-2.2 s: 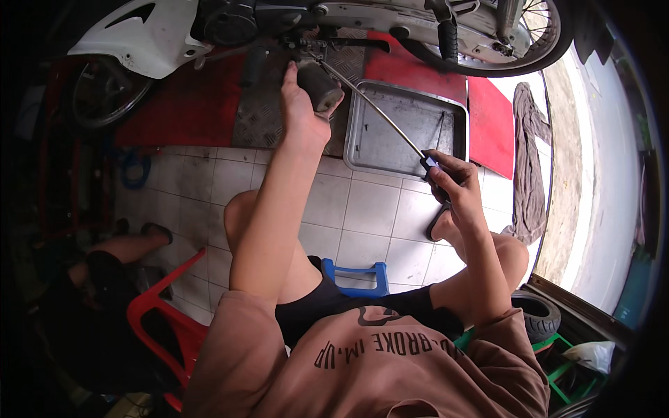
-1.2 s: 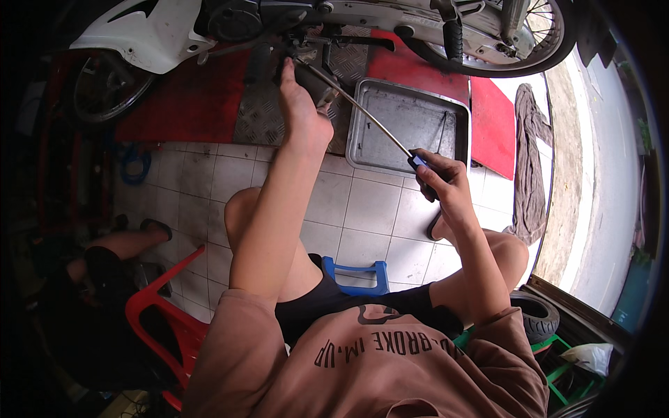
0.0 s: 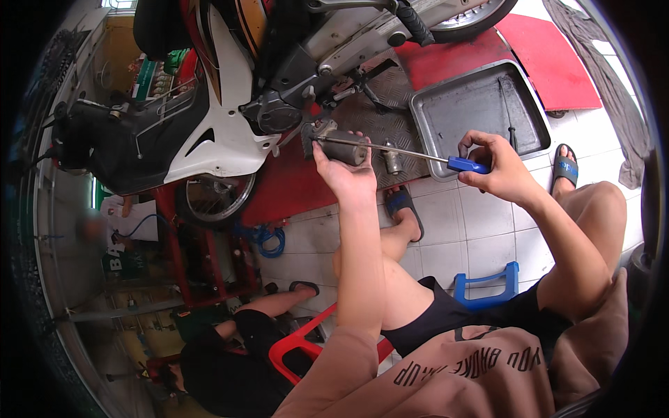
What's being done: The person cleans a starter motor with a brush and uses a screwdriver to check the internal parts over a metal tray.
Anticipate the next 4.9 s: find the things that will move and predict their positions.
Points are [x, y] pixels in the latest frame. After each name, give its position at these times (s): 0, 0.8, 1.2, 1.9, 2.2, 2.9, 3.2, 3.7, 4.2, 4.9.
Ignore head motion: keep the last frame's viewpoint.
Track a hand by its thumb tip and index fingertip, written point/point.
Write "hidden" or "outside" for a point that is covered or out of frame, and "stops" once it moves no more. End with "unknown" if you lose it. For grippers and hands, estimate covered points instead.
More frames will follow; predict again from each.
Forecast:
dark cylindrical starter motor: [342, 146] [334, 156] [332, 152] [332, 157] [336, 154] [352, 139] [351, 136] [348, 139] stops
long blue-handled screwdriver: [447, 161] [444, 164] [443, 163] [441, 173] [445, 165] [460, 157] [464, 152] [458, 152] [452, 159] [452, 158]
left hand: [310, 144]/[335, 128] [300, 159]/[329, 141] [298, 155]/[325, 137] [298, 159]/[326, 141] [303, 155]/[327, 136] [316, 145]/[338, 122] [315, 142]/[336, 120] [312, 147]/[334, 124] [311, 153]/[330, 127] [313, 153]/[331, 129]
right hand: [464, 179]/[467, 161] [462, 179]/[468, 162] [457, 171]/[462, 158] [453, 185]/[458, 168] [457, 179]/[463, 158] [467, 156]/[476, 162] [473, 159]/[482, 160] [466, 165]/[475, 151] [458, 175]/[466, 157] [460, 158]/[469, 161]

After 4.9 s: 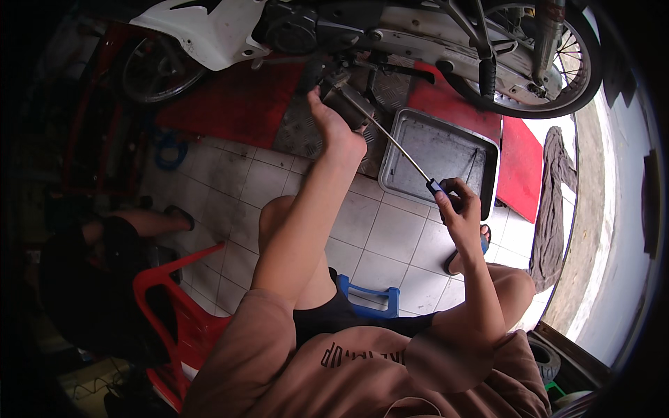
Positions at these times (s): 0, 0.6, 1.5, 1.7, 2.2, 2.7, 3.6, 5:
dark cylindrical starter motor: [346, 102] [351, 104] [350, 107] [359, 103] [357, 104] stops
left hand: [310, 90]/[341, 82] [314, 89]/[347, 81] [314, 91]/[344, 84] [325, 90]/[348, 84] [323, 90]/[348, 85] [321, 93]/[354, 88] [326, 94]/[359, 91] [324, 95]/[357, 92]
right hand: [439, 187]/[439, 192] [439, 193]/[442, 196] [438, 192]/[447, 196] [439, 193]/[451, 190] [452, 184]/[450, 200] [450, 187]/[453, 190] stops

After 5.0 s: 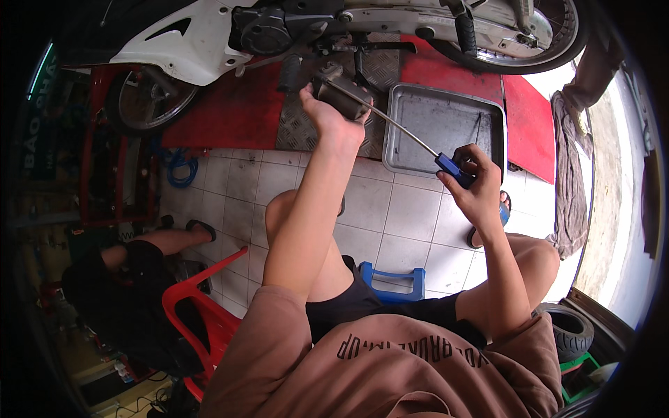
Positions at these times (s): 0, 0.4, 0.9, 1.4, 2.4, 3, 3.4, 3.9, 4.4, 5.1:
dark cylindrical starter motor: [342, 94] [343, 94] [346, 98] [332, 102] [364, 101] [364, 95] [336, 103] [344, 106] [364, 110] [363, 114]
long blue-handled screwdriver: [438, 157] [440, 157] [440, 161] [429, 160] [460, 155] [463, 153] [466, 144] [458, 173] [450, 184] [450, 179]
left hand: [305, 87]/[338, 78] [307, 85]/[340, 77] [309, 89]/[342, 81] [301, 92]/[333, 80] [325, 89]/[356, 82] [329, 93]/[358, 88] [297, 86]/[324, 76] [318, 88]/[337, 75] [333, 84]/[352, 73] [330, 84]/[351, 74]
right hand: [441, 167]/[454, 158] [444, 169]/[457, 159] [446, 165]/[454, 166] [436, 174]/[445, 162] [464, 167]/[477, 160] [467, 163]/[475, 158] [467, 156]/[480, 150] [465, 179]/[466, 170] [456, 191]/[456, 182] [455, 185]/[456, 176]

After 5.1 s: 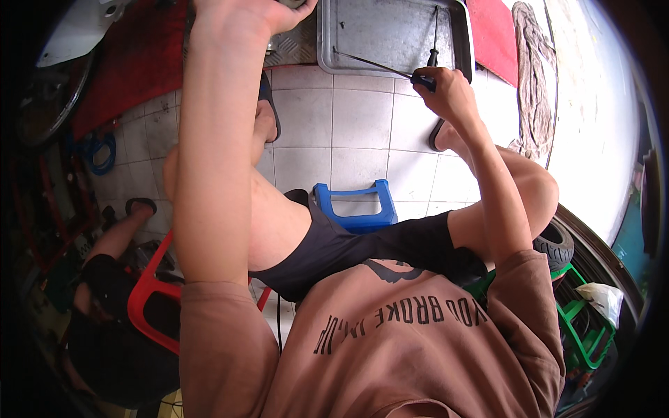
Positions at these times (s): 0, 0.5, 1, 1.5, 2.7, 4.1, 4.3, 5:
dark cylindrical starter motor: [287, 2] [282, 2] [285, 4] [292, 4] [289, 3] hidden outside outside
long blue-handled screwdriver: [412, 77] [407, 75] [411, 76] [415, 77] [419, 73] [410, 60] [408, 57] [475, 55]
right hand: [419, 85]/[419, 75] [414, 83]/[413, 72] [419, 83]/[418, 74] [423, 84]/[422, 74] [426, 81]/[428, 71] [418, 67]/[417, 59] [416, 64]/[415, 56] [477, 65]/[480, 52]

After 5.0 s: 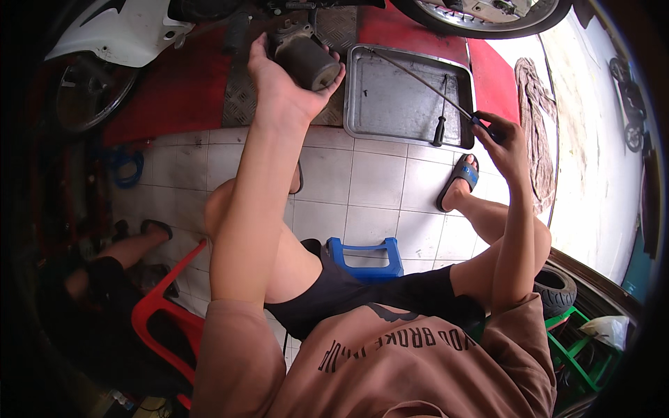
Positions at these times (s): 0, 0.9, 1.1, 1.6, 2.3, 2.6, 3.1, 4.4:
dark cylindrical starter motor: [306, 60] [288, 59] [285, 56] [285, 59] [286, 61] [289, 57] [307, 48] [262, 72]
long blue-handled screwdriver: [473, 119] [430, 143] [428, 143] [428, 140] [428, 135] [429, 135] [444, 123] [416, 130]
left hand: [264, 40]/[307, 39] [240, 56]/[286, 33] [238, 56]/[287, 32] [238, 56]/[287, 34] [237, 57]/[287, 33] [238, 56]/[288, 32] [250, 45]/[291, 28] [211, 76]/[253, 45]
right hand: [473, 128]/[477, 116] [434, 154]/[430, 136] [431, 154]/[428, 136] unknown

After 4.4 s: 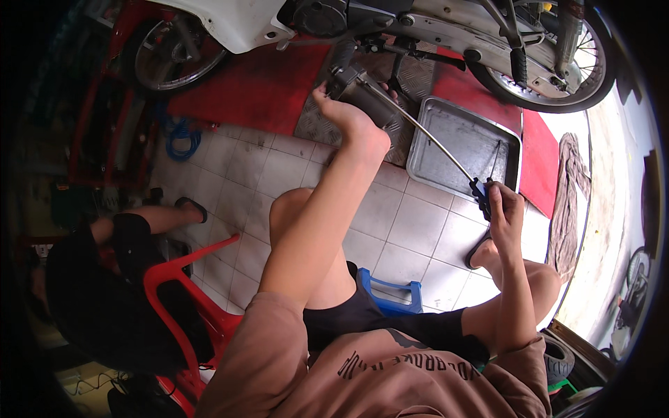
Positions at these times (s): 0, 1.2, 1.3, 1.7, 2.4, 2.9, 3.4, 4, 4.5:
dark cylindrical starter motor: [365, 99] [384, 102] [379, 104] [386, 102] [362, 107] [372, 106] [379, 110] [380, 99] [369, 108]
long blue-handled screwdriver: [473, 182] [485, 185] [480, 182] [485, 180] [467, 178] [480, 179] [483, 180] [487, 173] [470, 186]
left hand: [320, 87]/[362, 74] [347, 91]/[384, 80] [343, 94]/[379, 83] [347, 90]/[384, 84] [328, 98]/[365, 86] [335, 97]/[369, 84] [343, 100]/[377, 88] [337, 87]/[375, 77] [326, 98]/[365, 86]
right hand: [479, 191]/[482, 191] [485, 203]/[500, 189] [485, 199]/[497, 187] [492, 200]/[504, 179] [477, 192]/[489, 178] [485, 193]/[500, 180] [491, 199]/[502, 188] [491, 199]/[506, 188] [482, 192]/[485, 196]

